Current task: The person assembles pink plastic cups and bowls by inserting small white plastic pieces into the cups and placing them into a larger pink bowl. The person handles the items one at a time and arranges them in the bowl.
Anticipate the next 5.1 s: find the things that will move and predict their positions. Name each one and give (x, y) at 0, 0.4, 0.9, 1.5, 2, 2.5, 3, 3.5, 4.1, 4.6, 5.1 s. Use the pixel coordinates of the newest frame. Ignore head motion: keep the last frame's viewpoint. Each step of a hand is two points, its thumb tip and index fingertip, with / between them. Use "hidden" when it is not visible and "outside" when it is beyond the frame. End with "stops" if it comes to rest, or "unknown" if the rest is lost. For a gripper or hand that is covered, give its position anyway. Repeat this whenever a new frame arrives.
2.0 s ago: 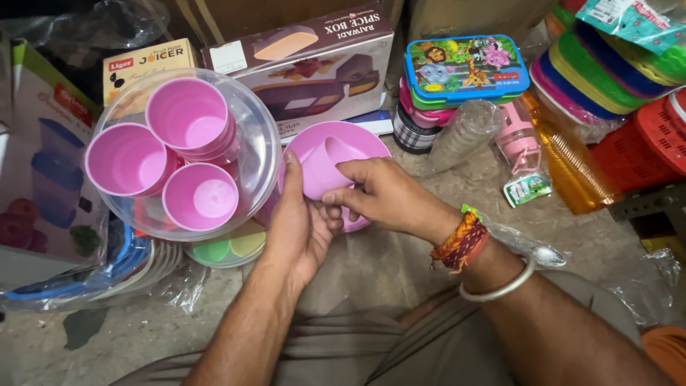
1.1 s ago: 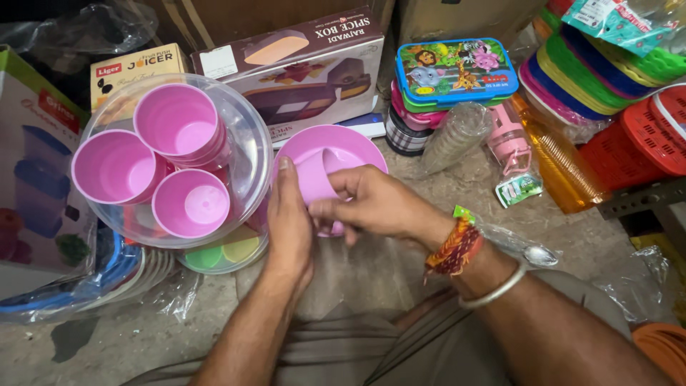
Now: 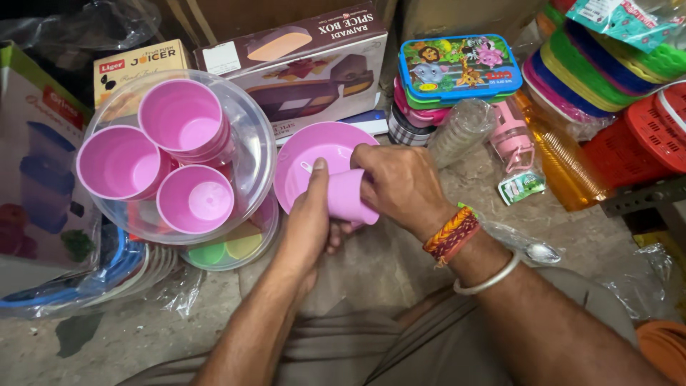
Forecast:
small pink plastic measuring cup: (349, 197) (356, 182) (359, 182) (353, 189) (358, 177) (346, 180) (338, 162) (348, 167) (293, 136) (249, 142) (229, 145)
left hand: (318, 165)/(351, 203) (333, 179)/(345, 162) (343, 182)/(345, 160) (330, 177)/(344, 165) (341, 173)/(346, 163) (329, 164)/(345, 159) (339, 177)/(318, 152) (331, 167)/(333, 156) (300, 173)/(321, 167) (308, 171)/(321, 162) (301, 164)/(303, 148)
right hand: (360, 176)/(361, 166) (346, 178)/(357, 169) (345, 189)/(352, 171) (349, 174)/(359, 163) (349, 178)/(349, 178) (359, 162)/(354, 160) (362, 162)/(348, 136) (353, 184)/(343, 135) (309, 175)/(298, 93) (264, 173)/(240, 101) (247, 178)/(219, 110)

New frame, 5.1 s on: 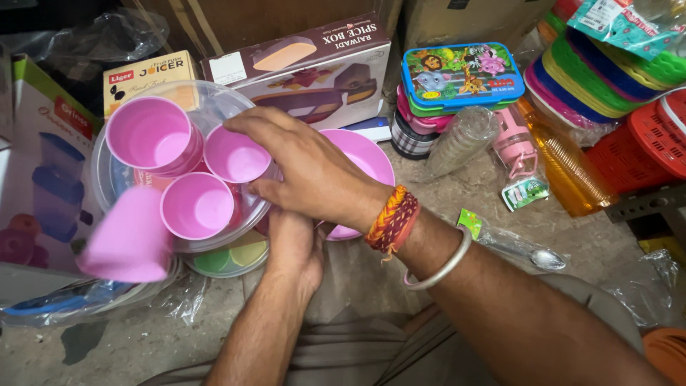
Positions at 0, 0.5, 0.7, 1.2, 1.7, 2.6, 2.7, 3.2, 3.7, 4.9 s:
small white plastic measuring spoon: hidden hidden (314, 180) (317, 179) (322, 188) (343, 186) (345, 180) (341, 168) (333, 169) (339, 188)
left hand: (307, 173)/(308, 156) (297, 181)/(310, 174) (303, 186)/(309, 184) (304, 193)/(304, 190) (305, 193)/(306, 187) (334, 190)/(338, 187) (333, 188)/(339, 187) (343, 187)/(353, 188) (335, 179)/(339, 170) (339, 186)/(348, 184)
right hand: (255, 187)/(228, 121) (273, 189)/(247, 129) (321, 139)/(310, 108) (339, 196)/(327, 180) (338, 204)/(334, 199) (351, 178)/(343, 168) (350, 176)/(349, 169) (347, 159)/(336, 152) (342, 164)/(353, 172) (357, 185)/(361, 192)

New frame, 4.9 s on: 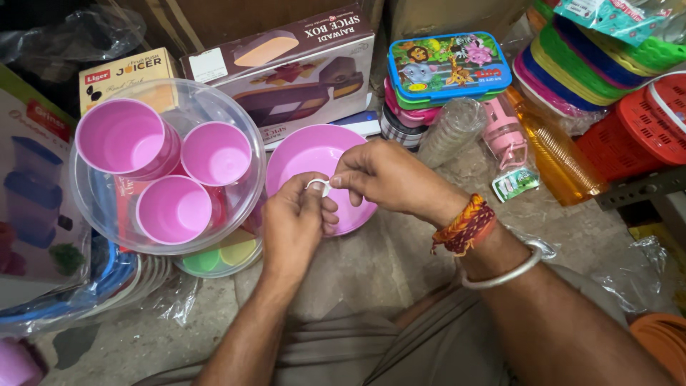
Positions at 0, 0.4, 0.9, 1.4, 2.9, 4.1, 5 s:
small white plastic measuring spoon: (319, 187) (332, 189) (329, 198) (338, 192) (339, 222) (339, 248) (336, 244)
left hand: (320, 184)/(329, 182) (323, 180)/(329, 193) (313, 178)/(336, 197) (336, 194)/(351, 188) (322, 213)/(312, 200) (317, 202)/(311, 196) (318, 203)/(312, 198)
right hand: (336, 183)/(342, 189) (337, 167)/(343, 179) (330, 174)/(331, 177) (337, 167)/(340, 166) (357, 224)/(351, 218) (345, 231)/(348, 231) (346, 230)/(347, 230)

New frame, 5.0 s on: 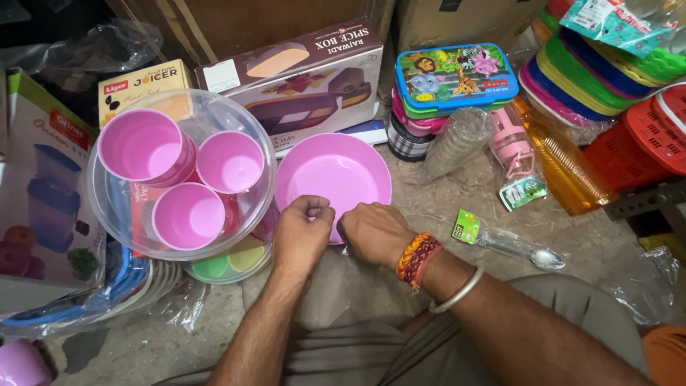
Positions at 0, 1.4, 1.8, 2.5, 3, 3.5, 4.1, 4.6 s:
small pink plastic measuring cup: (230, 163) (228, 161) (249, 153) (324, 180) (332, 176) (324, 197) (344, 206) (349, 211)
small white plastic measuring spoon: (346, 250) (332, 253) stops
left hand: (330, 209)/(323, 204) (323, 202)/(335, 209) (331, 205)/(343, 206) (314, 181)/(316, 168) (320, 182)/(315, 164) (297, 179)/(327, 205) (319, 183)/(341, 201) (323, 180)/(352, 215)
right hand: (357, 237)/(357, 237) (265, 183)/(247, 161) (281, 176)/(272, 163) (332, 198)/(323, 205) (335, 178)/(326, 188) (336, 203)/(334, 205) (342, 193)/(343, 180) (360, 188)/(354, 181)

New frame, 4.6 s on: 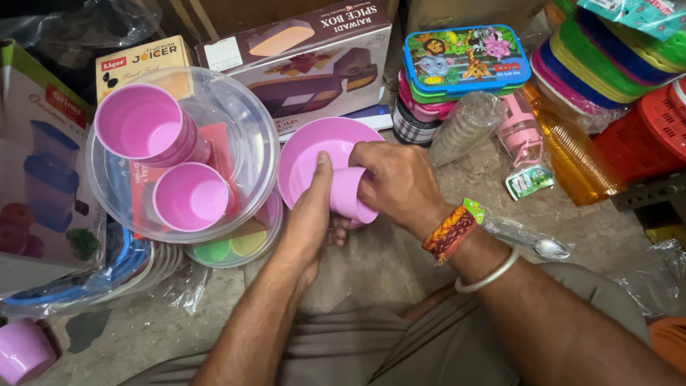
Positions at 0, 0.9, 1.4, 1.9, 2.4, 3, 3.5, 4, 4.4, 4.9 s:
small pink plastic measuring cup: (350, 195) (352, 184) (353, 190) (329, 172) (336, 166) (330, 160) (345, 191) (346, 202) stops
small pink plastic measuring cup: (191, 197) (191, 197) (191, 197) (191, 197) (191, 197) (191, 197) (191, 197) (191, 197) (186, 199) (322, 130)
left hand: (325, 162)/(354, 198) (331, 180)/(345, 170) (326, 168)/(352, 186) (303, 167)/(325, 156) (303, 153)/(337, 167) (294, 160)/(333, 172) (304, 174)/(309, 173) (304, 174)/(313, 173) (296, 179)/(312, 165) (289, 170)/(308, 162)
right hand: (363, 171)/(357, 164) (348, 179)/(355, 168) (357, 177)/(359, 162) (344, 162)/(348, 162) (338, 190)/(332, 191) (339, 179)/(342, 174) (355, 210)/(355, 206) (327, 167)/(331, 162) (236, 233)/(208, 217) (334, 147)/(332, 138)

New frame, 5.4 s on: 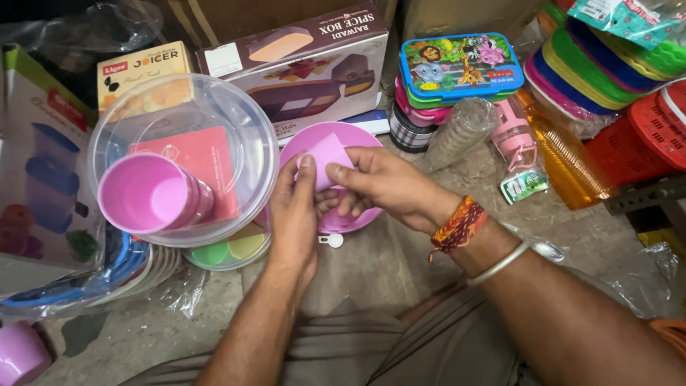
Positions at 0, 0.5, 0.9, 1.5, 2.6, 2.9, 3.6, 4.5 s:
small pink plastic measuring cup: (327, 161) (330, 176) (332, 172) (367, 144) (371, 189) stops
nested pink plastic cups: (149, 193) (149, 193) (149, 193) (149, 193) (155, 206) (234, 134) (336, 169) (315, 181)
left hand: (308, 161)/(317, 156) (302, 162)/(335, 163) (310, 165)/(327, 164) (322, 181)/(328, 177) (304, 181)/(323, 168) (313, 182)/(327, 173) (327, 165)/(322, 148) (324, 180)/(303, 158)
right hand: (332, 169)/(322, 179) (333, 196)/(324, 203) (331, 172)/(326, 188) (361, 168)/(371, 166) (216, 236)/(184, 215) (263, 180)/(254, 150) (347, 171)/(343, 164) (369, 150)/(367, 141)

